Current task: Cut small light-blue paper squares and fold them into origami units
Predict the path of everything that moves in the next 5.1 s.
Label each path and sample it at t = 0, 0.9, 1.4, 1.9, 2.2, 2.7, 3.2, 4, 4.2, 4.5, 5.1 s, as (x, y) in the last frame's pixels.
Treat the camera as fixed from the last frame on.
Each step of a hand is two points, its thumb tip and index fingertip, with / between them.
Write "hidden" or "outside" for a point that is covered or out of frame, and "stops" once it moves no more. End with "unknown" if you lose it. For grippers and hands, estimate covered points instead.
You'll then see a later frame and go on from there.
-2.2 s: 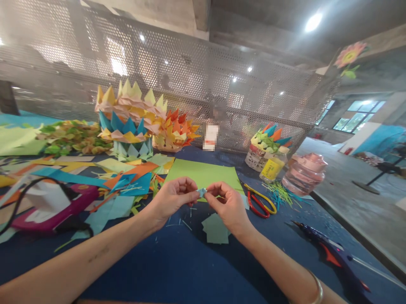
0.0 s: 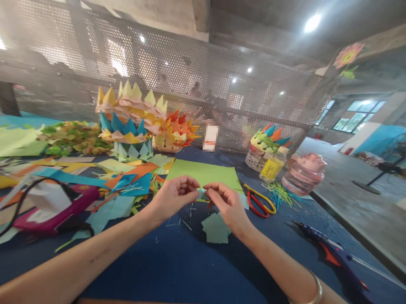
light-blue folded origami unit: (202, 192) (202, 193) (204, 193) (201, 194) (201, 193) (214, 185) (218, 190) (218, 190) (218, 190) (218, 190) hidden
light-blue paper square: (215, 228) (215, 228) (215, 228) (215, 228) (215, 228) (215, 228) (215, 228) (219, 230) (219, 229) (212, 221) (200, 196)
left hand: (202, 193)/(199, 189) (203, 196)/(202, 190) (204, 192)/(201, 200) (202, 196)/(194, 206) (203, 193)/(189, 203) (200, 193)/(193, 205) (200, 195)/(194, 205) (202, 195)/(193, 208) (202, 195)/(194, 207) (203, 195)/(195, 206) (201, 193)/(198, 194)
right hand: (208, 190)/(203, 190) (204, 195)/(204, 202) (205, 193)/(205, 200) (203, 200)/(204, 204) (204, 196)/(205, 201) (218, 185)/(219, 190) (225, 186)/(223, 186) (216, 227)/(214, 217) (215, 220)/(214, 218) (212, 208)/(212, 209) (207, 194)/(205, 191)

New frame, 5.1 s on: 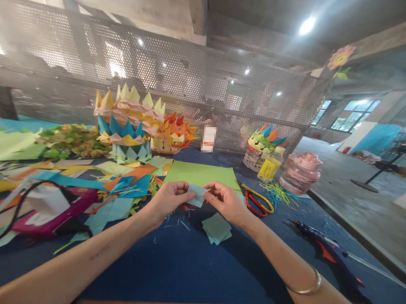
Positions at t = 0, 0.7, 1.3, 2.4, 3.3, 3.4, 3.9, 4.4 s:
left hand: (199, 194)/(196, 195) (202, 193)/(200, 200) (202, 197)/(201, 200) (204, 198)/(199, 205) (200, 198)/(187, 206) (201, 198)/(186, 205) (201, 196)/(191, 204) (200, 191)/(200, 201)
right hand: (204, 194)/(203, 191) (202, 196)/(205, 197) (203, 194)/(205, 185) (202, 195)/(205, 201) (203, 196)/(208, 203) (202, 196)/(209, 202) (205, 192)/(209, 196) (209, 191)/(207, 195)

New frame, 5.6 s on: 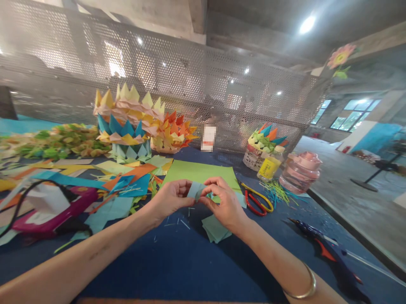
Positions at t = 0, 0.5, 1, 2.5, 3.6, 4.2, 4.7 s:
light-blue paper square: (196, 191) (198, 192) (198, 193) (199, 189) (200, 203) stops
left hand: (199, 202)/(201, 189) (201, 204)/(203, 191) (200, 205)/(202, 193) (199, 191)/(196, 194) (200, 195)/(197, 200) (197, 192)/(196, 198) (197, 191)/(196, 197)
right hand: (202, 198)/(202, 197) (202, 197)/(205, 198) (199, 199)/(205, 185) (200, 196)/(200, 192) (206, 193)/(200, 191) (206, 196)/(198, 195) (208, 194)/(200, 191)

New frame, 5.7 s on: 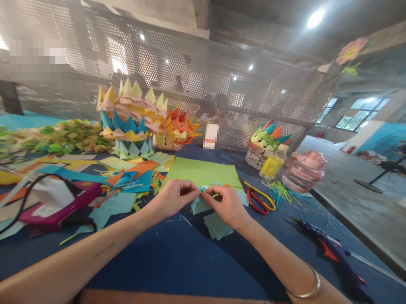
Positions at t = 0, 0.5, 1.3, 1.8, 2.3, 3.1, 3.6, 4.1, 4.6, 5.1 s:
light-blue paper square: (200, 201) (201, 200) (202, 190) (205, 185) (205, 193) (202, 195) (202, 194) (202, 194) (204, 195) (202, 200)
left hand: (200, 192)/(199, 197) (202, 188)/(200, 194) (200, 183)/(197, 189) (204, 189)/(199, 194) (205, 191)/(200, 200) (204, 188)/(199, 198) (204, 191)/(201, 195) (206, 190)/(201, 195) (205, 191)/(201, 195) (201, 197)/(198, 203)
right hand: (204, 193)/(204, 202) (204, 191)/(205, 197) (212, 185)/(208, 183) (208, 187)/(208, 188) (205, 191)/(204, 190) (210, 191)/(203, 190) (207, 190)/(204, 186) (206, 191)/(203, 191) (212, 184)/(204, 191) (201, 193)/(204, 200)

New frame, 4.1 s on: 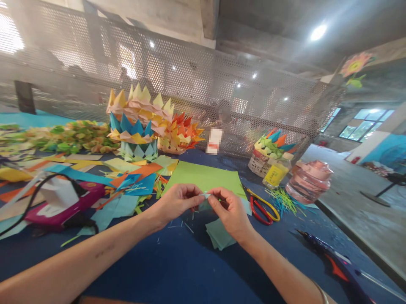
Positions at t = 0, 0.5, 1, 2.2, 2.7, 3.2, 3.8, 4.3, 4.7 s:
left hand: (210, 197)/(204, 202) (209, 198)/(204, 202) (205, 204)/(201, 210) (202, 187)/(203, 193) (204, 195)/(202, 188) (205, 197)/(203, 189) (208, 200)/(206, 205) (207, 197)/(202, 204) (207, 198)/(201, 204)
right hand: (209, 198)/(206, 198) (215, 191)/(207, 197) (205, 200)/(207, 208) (210, 201)/(206, 198) (205, 205)/(201, 201) (204, 202)/(209, 196) (207, 200)/(212, 193) (211, 194)/(213, 193) (209, 196)/(212, 195)

